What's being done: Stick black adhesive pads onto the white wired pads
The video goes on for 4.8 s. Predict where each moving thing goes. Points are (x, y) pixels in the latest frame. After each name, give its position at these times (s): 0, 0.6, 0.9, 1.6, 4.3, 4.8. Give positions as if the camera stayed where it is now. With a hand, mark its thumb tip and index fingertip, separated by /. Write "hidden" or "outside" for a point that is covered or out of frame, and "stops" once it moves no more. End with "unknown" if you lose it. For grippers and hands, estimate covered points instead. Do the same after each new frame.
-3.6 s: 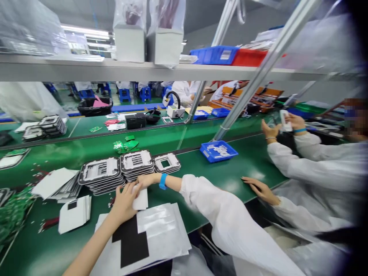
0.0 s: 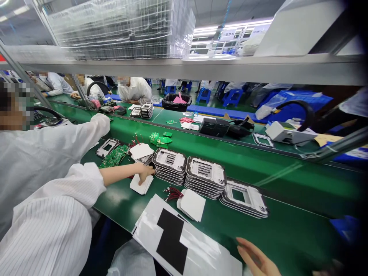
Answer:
stack of white wired pads with black patches: (141, 184) (139, 182) (140, 182) (140, 184) (145, 136) (145, 136)
left hand: (159, 174)/(159, 171) (128, 195)/(130, 191) (127, 186)/(135, 186) (122, 189)/(131, 186) (131, 174)/(137, 173) unknown
right hand: (233, 239)/(230, 234) (135, 177)/(137, 171) (138, 177)/(140, 173) (135, 178)/(138, 176) (167, 149)/(166, 140) unknown

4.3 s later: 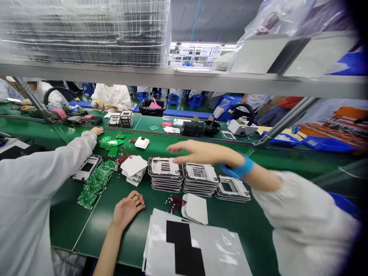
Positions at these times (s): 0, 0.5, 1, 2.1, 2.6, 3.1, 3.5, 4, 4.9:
bunch of white pads with red wires: (196, 207) (196, 207) (196, 207) (195, 208) (197, 207) (200, 240) (173, 249) (178, 248) (182, 248)
white pad with red wire: hidden hidden hidden hidden hidden hidden (174, 248) (179, 247) (182, 247)
black adhesive pad: hidden hidden hidden hidden hidden hidden hidden (198, 254) (214, 228)

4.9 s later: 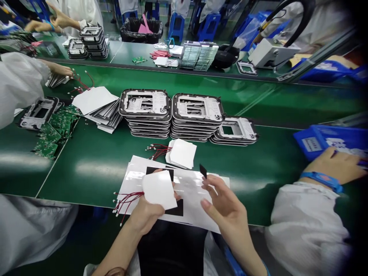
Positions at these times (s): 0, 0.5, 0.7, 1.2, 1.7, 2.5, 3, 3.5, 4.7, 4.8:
bunch of white pads with red wires: (159, 191) (179, 228) (182, 228) (178, 223) (180, 226) (181, 225) (182, 223) (175, 214) (143, 202) (143, 201)
white pad with red wire: (159, 191) (178, 230) (180, 234) (178, 227) (179, 229) (178, 230) (178, 228) (173, 217) (108, 155) (107, 154)
black adhesive pad: (203, 171) (213, 215) (207, 219) (194, 221) (185, 215) (184, 213) (183, 211) (174, 199) hidden hidden
left hand: (168, 214)/(160, 170) (186, 271)/(189, 200) outside/(187, 196) (182, 229)/(183, 187) (181, 222)/(184, 194) (181, 216)/(178, 192) (178, 212)/(182, 199) (173, 203)/(173, 187) (149, 191)/(151, 175) (150, 190)/(152, 177)
right hand: (206, 196)/(210, 182) (218, 210)/(224, 216) (213, 209)/(215, 215) (209, 215)/(236, 183) (197, 207)/(210, 180) (195, 207)/(208, 188) (196, 207)/(209, 190) (187, 195)/(197, 175) (102, 145)/(110, 147) (102, 146)/(109, 141)

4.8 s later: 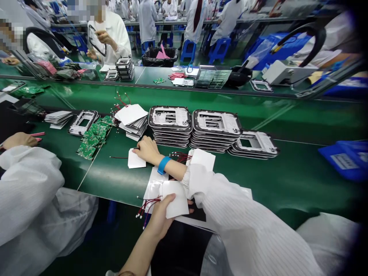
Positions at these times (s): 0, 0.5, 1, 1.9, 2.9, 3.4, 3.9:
bunch of white pads with red wires: (175, 199) (178, 191) (187, 190) (191, 194) (209, 225) stops
white pad with red wire: (175, 199) (179, 190) (188, 189) (192, 193) (212, 225) stops
black adhesive pad: hidden hidden (202, 211) (241, 206) (215, 213) stops
left hand: (176, 192)/(175, 182) (179, 184)/(173, 173) (188, 185)/(176, 173) (193, 189)/(186, 175) (207, 217)/(207, 204) stops
right hand: (132, 151)/(137, 148) (212, 200)/(207, 199) (209, 208)/(204, 210) (244, 202)/(246, 206) (229, 208)/(259, 196) (229, 209)/(254, 195) (228, 210)/(251, 196)

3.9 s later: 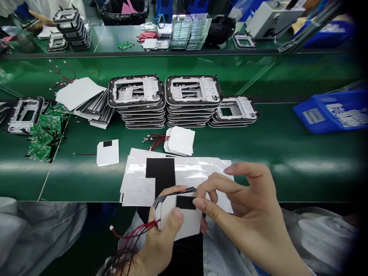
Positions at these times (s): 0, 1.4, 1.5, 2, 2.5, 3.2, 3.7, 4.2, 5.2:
bunch of white pads with red wires: (180, 215) (174, 201) (174, 198) (153, 183) (153, 188) (152, 178) (153, 177) (154, 175) (176, 221)
white pad with red wire: (181, 217) (175, 201) (175, 197) (117, 158) (104, 157) (109, 153) stops
white pad with red wire: hidden hidden hidden (153, 183) (153, 188) (152, 178) (153, 177) (154, 175) (178, 223)
black adhesive pad: (186, 202) (177, 185) (176, 181) (115, 141) (111, 143) (108, 145) stops
left hand: (178, 206)/(181, 190) (173, 187)/(171, 173) (173, 187)/(170, 171) (156, 178)/(162, 169) (154, 177)/(155, 167) (157, 172)/(150, 159) unknown
right hand: (198, 199)/(224, 179) (186, 178)/(193, 166) (179, 181)/(180, 171) (111, 139)/(118, 150) (99, 147)/(104, 141) (192, 196)/(186, 194) (179, 194)/(186, 200) (190, 200)/(186, 199) (195, 205)/(196, 211)

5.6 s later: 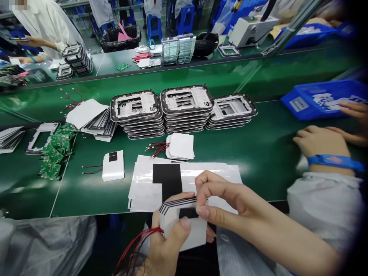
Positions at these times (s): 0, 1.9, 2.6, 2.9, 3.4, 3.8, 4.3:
bunch of white pads with red wires: (184, 225) (180, 218) (161, 200) (160, 197) (158, 194) (158, 195) (157, 192)
white pad with red wire: (185, 227) (181, 220) (172, 198) (134, 172) (112, 169) (108, 169) (107, 163)
black adhesive pad: (189, 213) (180, 201) (178, 182) (139, 154) (110, 158) hidden hidden
left hand: (186, 216)/(178, 194) (176, 203)/(176, 189) (166, 197)/(161, 175) (160, 189)/(166, 179) (157, 186)/(160, 174) (157, 187)/(168, 182) (157, 185)/(163, 177)
right hand: (197, 205)/(199, 212) (188, 197)/(187, 201) (175, 177)/(177, 179) (131, 151)/(139, 160) (105, 159)/(111, 156) (110, 183)/(106, 161) (109, 175)/(107, 158)

